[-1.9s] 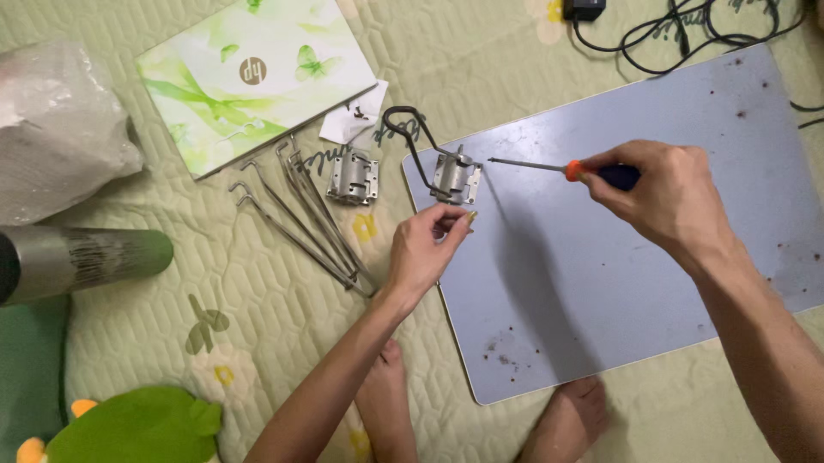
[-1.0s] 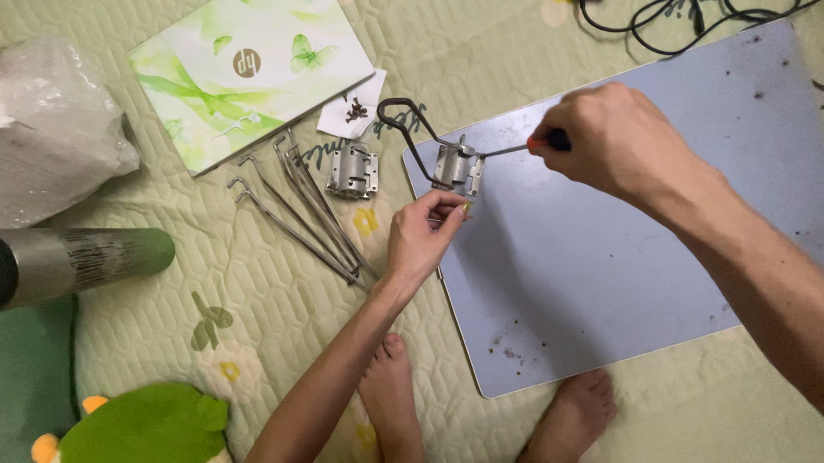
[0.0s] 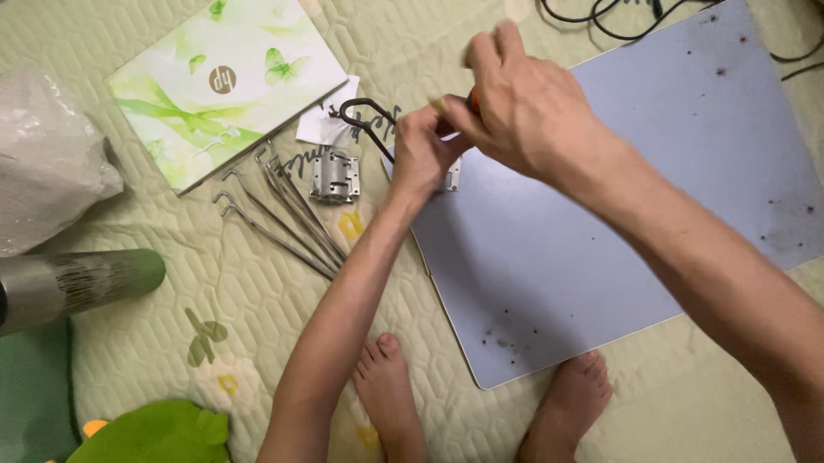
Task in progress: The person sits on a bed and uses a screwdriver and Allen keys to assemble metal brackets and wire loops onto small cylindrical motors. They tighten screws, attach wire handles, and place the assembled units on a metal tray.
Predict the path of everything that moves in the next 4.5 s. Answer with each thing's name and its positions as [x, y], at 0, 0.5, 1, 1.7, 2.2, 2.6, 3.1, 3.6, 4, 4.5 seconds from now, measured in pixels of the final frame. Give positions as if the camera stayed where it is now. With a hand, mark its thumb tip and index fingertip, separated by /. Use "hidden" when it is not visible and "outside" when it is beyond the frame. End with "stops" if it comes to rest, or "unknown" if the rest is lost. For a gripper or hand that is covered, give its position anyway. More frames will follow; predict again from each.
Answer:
orange and blue screwdriver: [471, 103] [470, 121] [470, 116] [462, 126] [457, 132] [466, 114] [497, 127] [494, 147] [477, 114] [483, 153]
left hand: [483, 132]/[476, 114] [483, 123]/[468, 117] [484, 122]/[470, 119] [518, 118]/[497, 129] [492, 148]/[483, 140] [504, 131]/[469, 119] [524, 138]/[504, 145] [526, 168]/[517, 159] [530, 147]/[495, 111] [517, 162]/[489, 132]
right hand: [447, 101]/[485, 66] [446, 127]/[497, 107] [459, 131]/[454, 84] [472, 105]/[515, 127] [467, 147]/[472, 121] [468, 131]/[481, 99] [468, 127]/[521, 126] [498, 155]/[479, 127] [481, 125]/[501, 104] [522, 164]/[513, 122]

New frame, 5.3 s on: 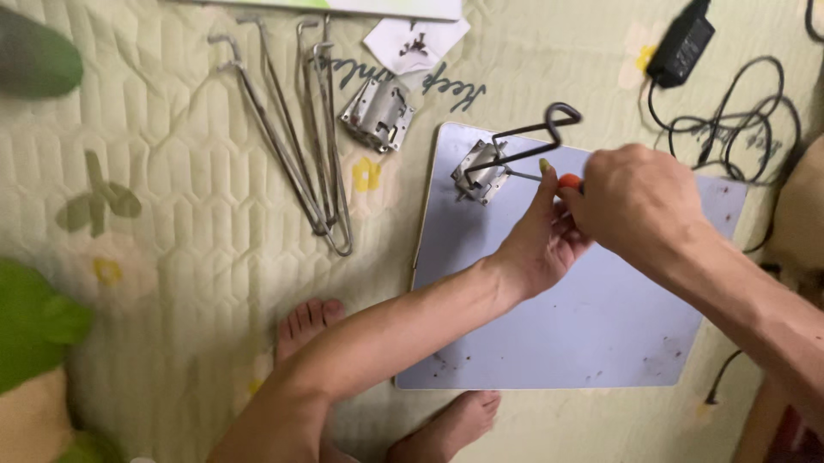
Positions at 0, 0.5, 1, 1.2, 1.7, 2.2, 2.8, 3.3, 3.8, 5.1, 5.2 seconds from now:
orange and blue screwdriver: [565, 184] [579, 179] [587, 176] [594, 188] [587, 166] [580, 183] [578, 184] [570, 177] [577, 185] [568, 184] [582, 180]
left hand: [546, 169]/[575, 190] [571, 181]/[585, 184] [589, 175]/[599, 184] [589, 182]/[601, 188] [574, 168]/[588, 165] [575, 178]/[583, 176] [555, 183]/[567, 184] [556, 182]/[567, 180] [553, 185]/[561, 187] [552, 181]/[560, 177] [554, 178]/[561, 180]
right hand: [571, 190]/[614, 210] [583, 179]/[627, 161] [632, 195]/[627, 175] [600, 194]/[625, 189] [592, 163]/[635, 165] [620, 198]/[592, 169] [605, 189]/[608, 163] [620, 186]/[615, 173] [598, 190]/[624, 207] [593, 191]/[625, 209] [583, 204]/[632, 207]

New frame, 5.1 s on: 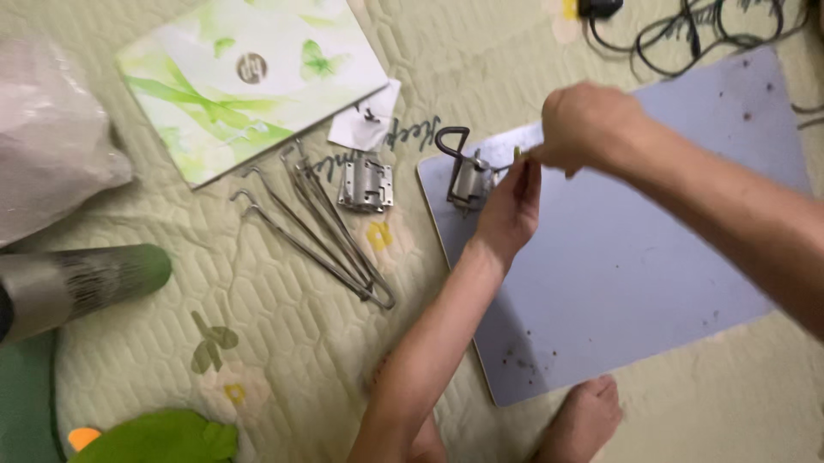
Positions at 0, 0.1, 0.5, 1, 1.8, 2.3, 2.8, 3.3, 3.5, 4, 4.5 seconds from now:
orange and blue screwdriver: [525, 159] [532, 151] [587, 147] [609, 221] [636, 215] [636, 215] [636, 215] [636, 215] [636, 215] [634, 213] [615, 184]
dark wire hairpin leg: [455, 154] [455, 154] [455, 154] [451, 145] [465, 152] [425, 129] [542, 166] [580, 195] [578, 193] [575, 195] [566, 196]
left hand: [518, 161]/[524, 155] [514, 159]/[522, 157] [474, 202]/[469, 194] [484, 146]/[450, 101] [508, 170]/[491, 141] [463, 128]/[460, 117] [506, 165]/[498, 149] [528, 205]/[543, 161] [517, 202]/[535, 163] stops
right hand: [531, 160]/[571, 160] [527, 175]/[575, 156] [603, 167]/[649, 183] [609, 237]/[625, 224] [464, 182]/[424, 148] [454, 139]/[464, 147] [457, 162]/[475, 140] [543, 206]/[554, 161] [535, 204]/[545, 163] [634, 237]/[651, 219] [630, 208]/[638, 187]

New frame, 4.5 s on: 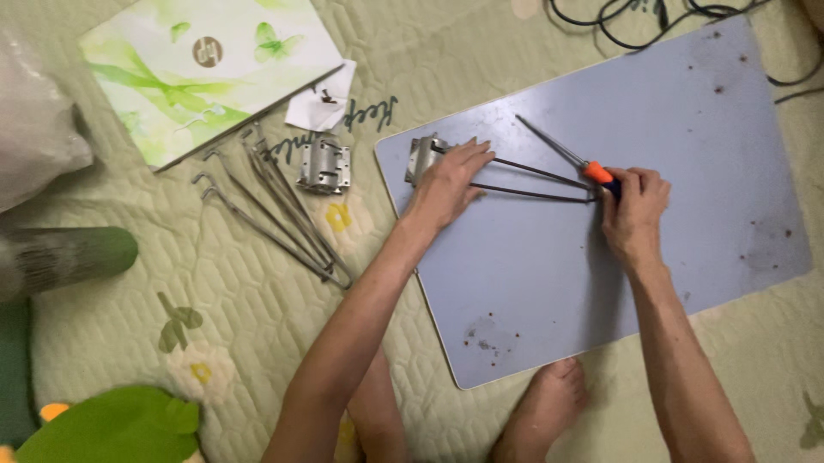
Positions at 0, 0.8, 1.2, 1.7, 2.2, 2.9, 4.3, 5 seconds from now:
orange and blue screwdriver: [587, 167] [561, 177] stops
dark wire hairpin leg: [525, 181] [505, 179] stops
silver wire hairpin leg: [296, 211] [296, 211] [295, 226] [392, 186] [505, 235] [549, 217] [535, 242] [545, 243]
metal hinge bracket: [324, 165] [324, 165] [324, 165] [324, 165] [324, 163] [412, 213] [423, 204] [418, 209]
left hand: [480, 195]/[492, 152] [248, 198]/[241, 201] [195, 220]/[203, 216] [271, 182]/[249, 167] [321, 196]/[313, 133] [416, 256]/[400, 168] [408, 234]/[428, 153] [398, 241]/[428, 158]
right hand: [606, 192]/[611, 170] [336, 198]/[344, 186] [265, 254]/[277, 194] [377, 208]/[362, 159] [474, 227]/[473, 201] [557, 237]/[521, 180] [483, 243]/[483, 188] [493, 246]/[492, 189]

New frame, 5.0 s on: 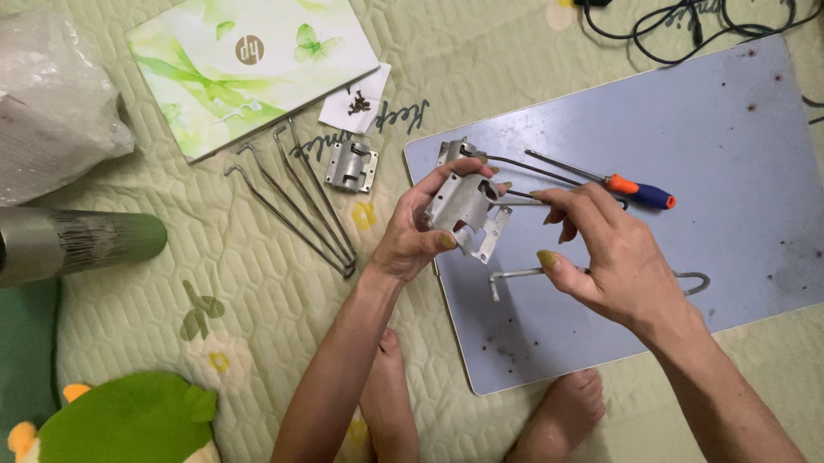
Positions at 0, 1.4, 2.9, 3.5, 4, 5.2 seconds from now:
silver wire hairpin leg: [595, 255] [592, 239] [613, 255] [618, 269] [625, 269] [650, 271]
left hand: [451, 245]/[479, 163] [444, 235]/[474, 161] [448, 209]/[472, 178] [444, 222]/[478, 167] [461, 241]/[480, 160] [463, 251]/[480, 171]
right hand: [543, 255]/[544, 197] [532, 235]/[538, 200] [515, 229]/[544, 213] [526, 244]/[552, 225] [527, 238]/[555, 231] [520, 248]/[568, 240]

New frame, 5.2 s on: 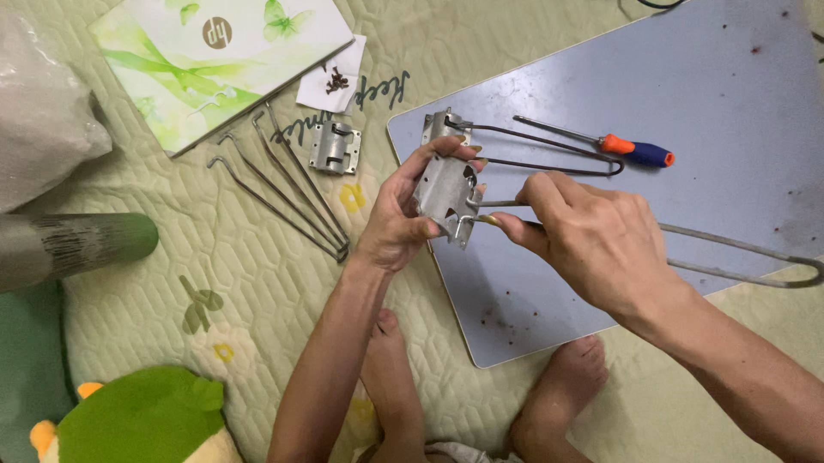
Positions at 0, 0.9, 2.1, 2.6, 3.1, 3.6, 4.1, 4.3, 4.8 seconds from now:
silver wire hairpin leg: [637, 240] [618, 223] [502, 276] [473, 258] [486, 263] [515, 255] [534, 258] [514, 256] [534, 262]
metal hinge bracket: [447, 195] [454, 196] [459, 182] [471, 199] [508, 219] [473, 214] [468, 215] stops
left hand: [435, 232]/[456, 143] [432, 196]/[464, 145] [387, 162]/[473, 142] [414, 220]/[460, 146] [439, 217]/[511, 149] [421, 189]/[485, 148] [419, 196]/[480, 154] stops
right hand: [500, 224]/[550, 213] [496, 220]/[536, 199] [503, 169]/[451, 230] [455, 266]/[495, 184] [476, 247]/[489, 228] [496, 251]/[520, 252] [504, 254]/[514, 247] stops

